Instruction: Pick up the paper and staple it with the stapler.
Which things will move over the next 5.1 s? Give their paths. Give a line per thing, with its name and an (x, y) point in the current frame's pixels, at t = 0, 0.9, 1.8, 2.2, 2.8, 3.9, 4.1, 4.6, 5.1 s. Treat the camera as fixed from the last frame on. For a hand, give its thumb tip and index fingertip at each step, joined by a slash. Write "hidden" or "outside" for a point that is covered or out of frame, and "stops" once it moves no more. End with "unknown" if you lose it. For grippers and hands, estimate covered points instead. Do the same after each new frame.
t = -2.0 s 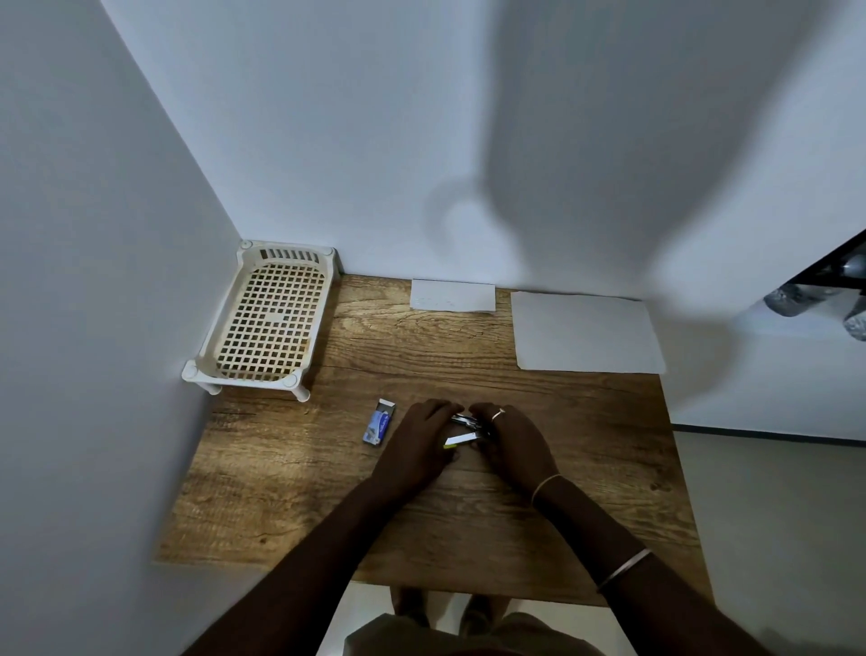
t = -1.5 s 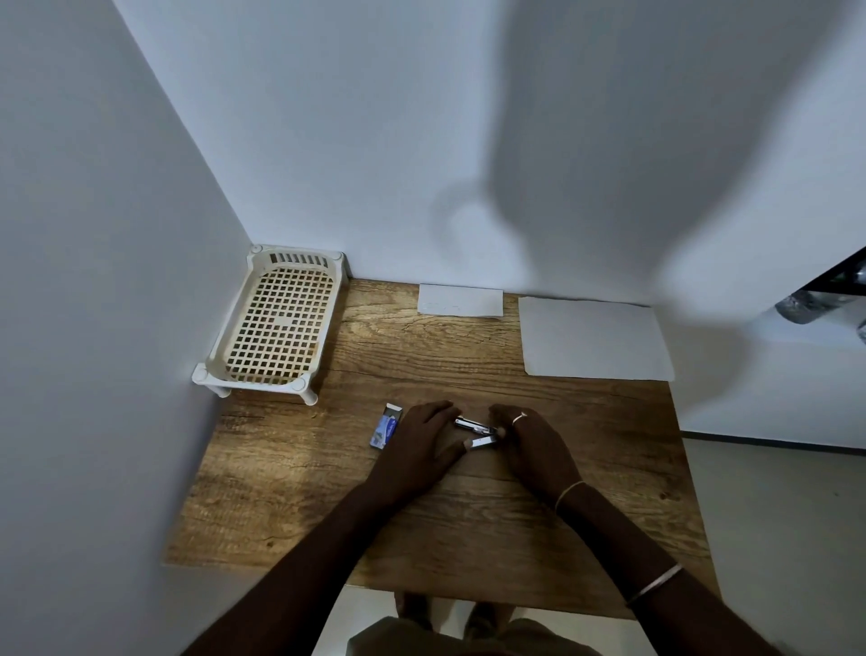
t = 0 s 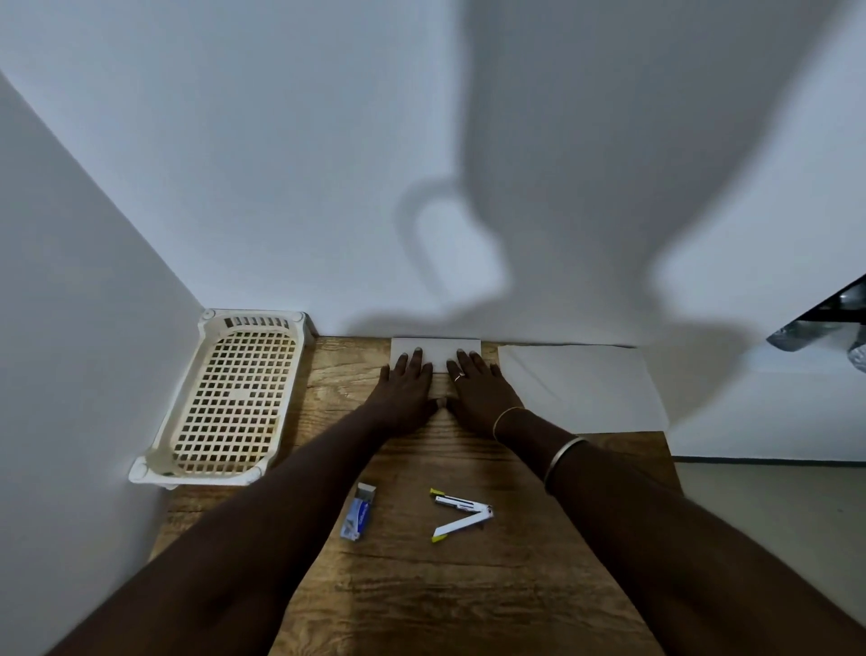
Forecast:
white and yellow stapler: (463, 514) (463, 514) (463, 514) (463, 514) (463, 514) (453, 383) (443, 376) (440, 369) (439, 364)
small folded white paper: (436, 354) (437, 414) (441, 410) (444, 341) (401, 323) (386, 304) (386, 299) (395, 308) (390, 313)
left hand: (444, 399)/(426, 358) (420, 449)/(420, 413) (410, 417)/(390, 395) (424, 365)/(412, 368) (410, 342)/(411, 351) (396, 325)/(395, 337) (399, 322)/(403, 342) (399, 329)/(404, 358) (392, 339)/(406, 353)
right hand: (445, 395)/(452, 356) (455, 448)/(459, 426) (480, 406)/(476, 401) (491, 336)/(496, 320) (464, 472)/(471, 430) (455, 386)/(433, 373) (444, 369)/(424, 355) (443, 358)/(420, 352) (441, 352)/(423, 355)

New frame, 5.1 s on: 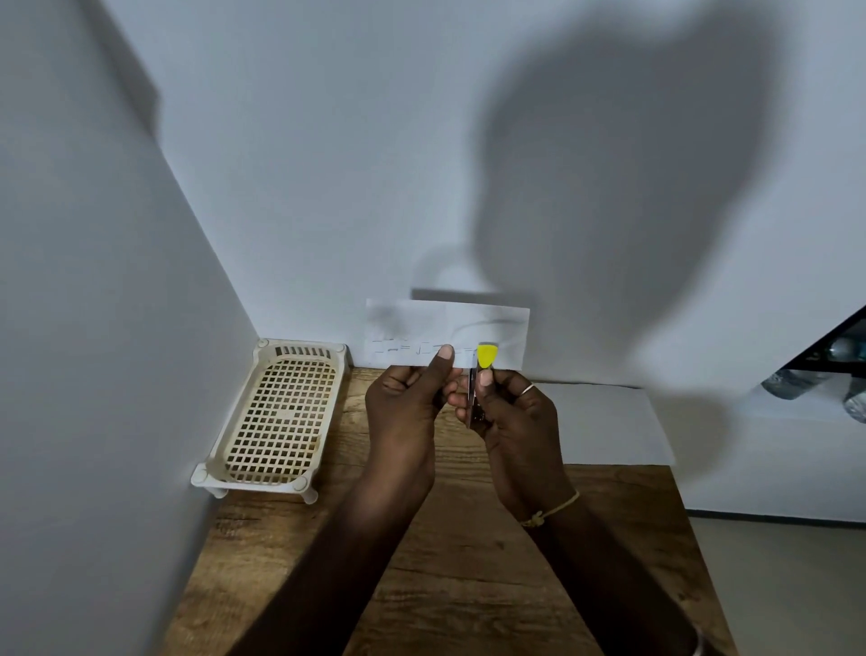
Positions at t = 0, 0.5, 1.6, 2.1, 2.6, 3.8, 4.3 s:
white and yellow stapler: (478, 379) (480, 373) (490, 374) (488, 370) (496, 378) (504, 468) (499, 513)
small folded white paper: (447, 334) (445, 333) (457, 331) (450, 334) (449, 349) (438, 380) (443, 401)
left hand: (444, 356)/(451, 370) (445, 352)/(452, 373) (502, 339)/(487, 391) (472, 336)/(482, 382) (474, 355)/(477, 397) (464, 387)/(458, 389) (470, 409)/(460, 400)
right hand: (481, 367)/(465, 371) (487, 362)/(468, 371) (498, 361)/(483, 375) (483, 378)/(477, 370) (478, 387)/(504, 389) (493, 483)/(498, 460) (500, 522)/(494, 502)

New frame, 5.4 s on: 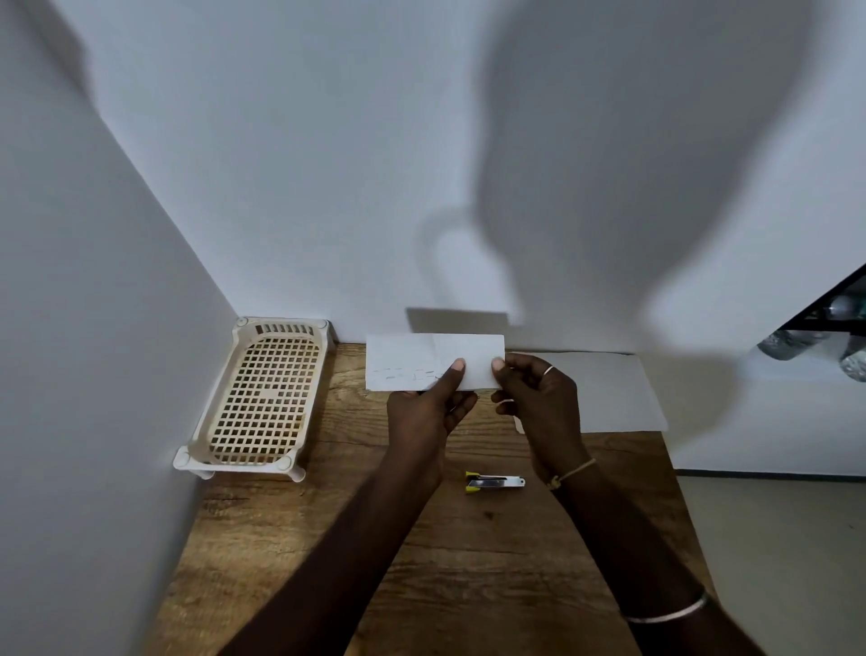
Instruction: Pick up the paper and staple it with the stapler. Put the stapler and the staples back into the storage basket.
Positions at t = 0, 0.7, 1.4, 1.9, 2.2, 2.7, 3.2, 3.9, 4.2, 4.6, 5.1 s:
small blue staple box: hidden (380, 509) (380, 509) (380, 509) (380, 509) (380, 509) (380, 509) (382, 501) (379, 498) (380, 497) (382, 486)
small folded white paper: (436, 363) (449, 378) (448, 402) (448, 401) (449, 400) (447, 367) (446, 357) stops
left hand: (461, 367)/(452, 360) (409, 386)/(409, 385) (415, 414)/(395, 404) (440, 448)/(434, 408) (443, 452)/(435, 414) (444, 415)/(433, 382) (442, 404)/(434, 372) (376, 488)/(374, 453) (391, 511)/(371, 468) (390, 508)/(385, 480) (396, 493)/(382, 466)
right hand: (499, 358)/(495, 357) (494, 384)/(501, 385) (496, 401)/(494, 409) (461, 435)/(463, 412) (461, 439)/(461, 416) (463, 400)/(463, 379) (463, 388)/(463, 368) (425, 478)/(419, 453) (402, 487)/(398, 467) (397, 486)/(389, 476) (397, 472)/(398, 461)

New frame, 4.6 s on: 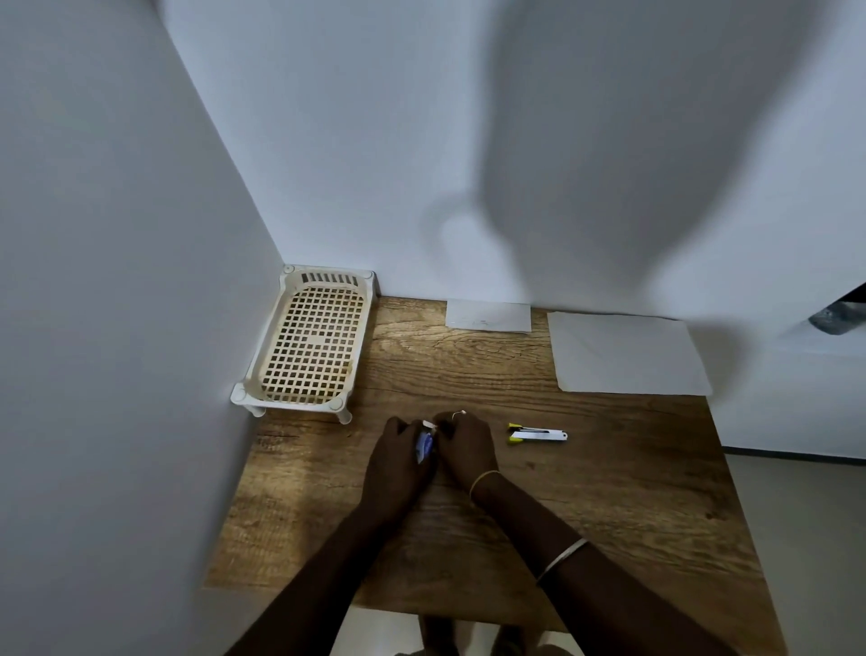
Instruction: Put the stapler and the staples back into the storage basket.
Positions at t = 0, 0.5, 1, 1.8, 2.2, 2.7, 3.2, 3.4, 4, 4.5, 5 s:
white and yellow stapler: (537, 434) (537, 434) (537, 434) (537, 434) (537, 434) (547, 434) (556, 433) (550, 434) (532, 437) (530, 439) hidden
small blue staple box: (425, 442) (430, 430) (445, 416) (458, 401) (458, 401) (469, 412) (541, 429) (552, 428) (548, 431) (543, 433) (519, 422)
left hand: (437, 451)/(431, 426) (445, 437)/(431, 410) (466, 423)/(455, 398) (477, 406)/(465, 379) (477, 405)/(455, 369) (472, 421)/(468, 374) (522, 438)/(540, 398) (541, 438)/(550, 399) (529, 440)/(536, 413) (527, 438)/(533, 414) (493, 428)/(507, 401)
right hand: (442, 432)/(433, 423) (445, 418)/(446, 407) (456, 398)/(458, 381) (470, 382)/(465, 380) (474, 387)/(464, 384) (477, 430)/(476, 389) (541, 430)/(534, 405) (551, 432)/(547, 406) (557, 434)/(550, 410) (553, 444)/(547, 416) (530, 429)/(520, 398)

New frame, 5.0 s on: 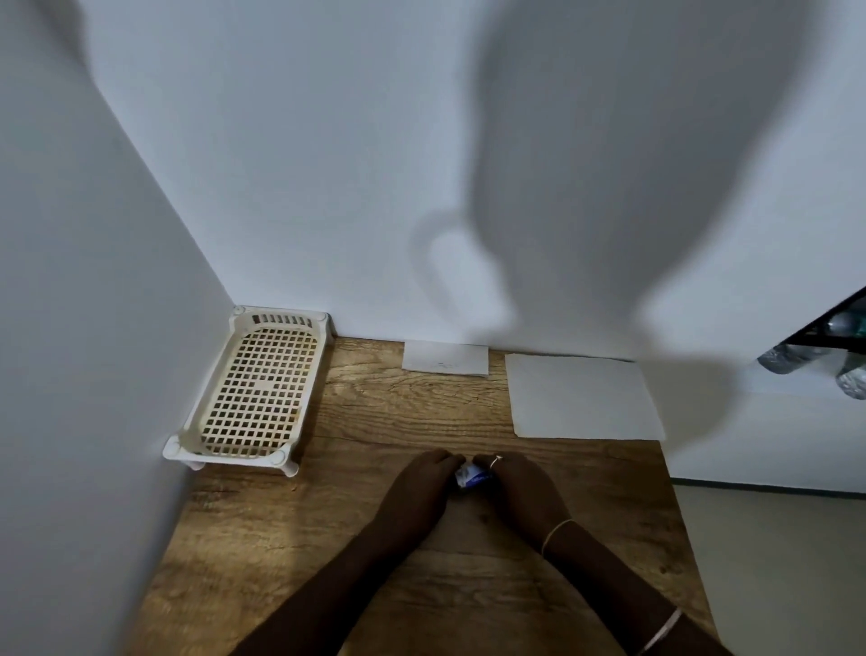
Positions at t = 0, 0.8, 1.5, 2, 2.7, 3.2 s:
small blue staple box: (471, 475) (287, 344) (272, 328) (259, 379) (253, 386) (243, 379)
left hand: (445, 481)/(461, 450) (258, 353)/(275, 324) (262, 324)/(277, 321) (245, 382)/(250, 369) (243, 398)/(241, 372) (273, 401)/(275, 378)
right hand: (484, 481)/(474, 448) (313, 351)/(313, 352) (297, 327)/(293, 329) (270, 387)/(277, 375) (263, 388)/(270, 379) (293, 394)/(308, 385)

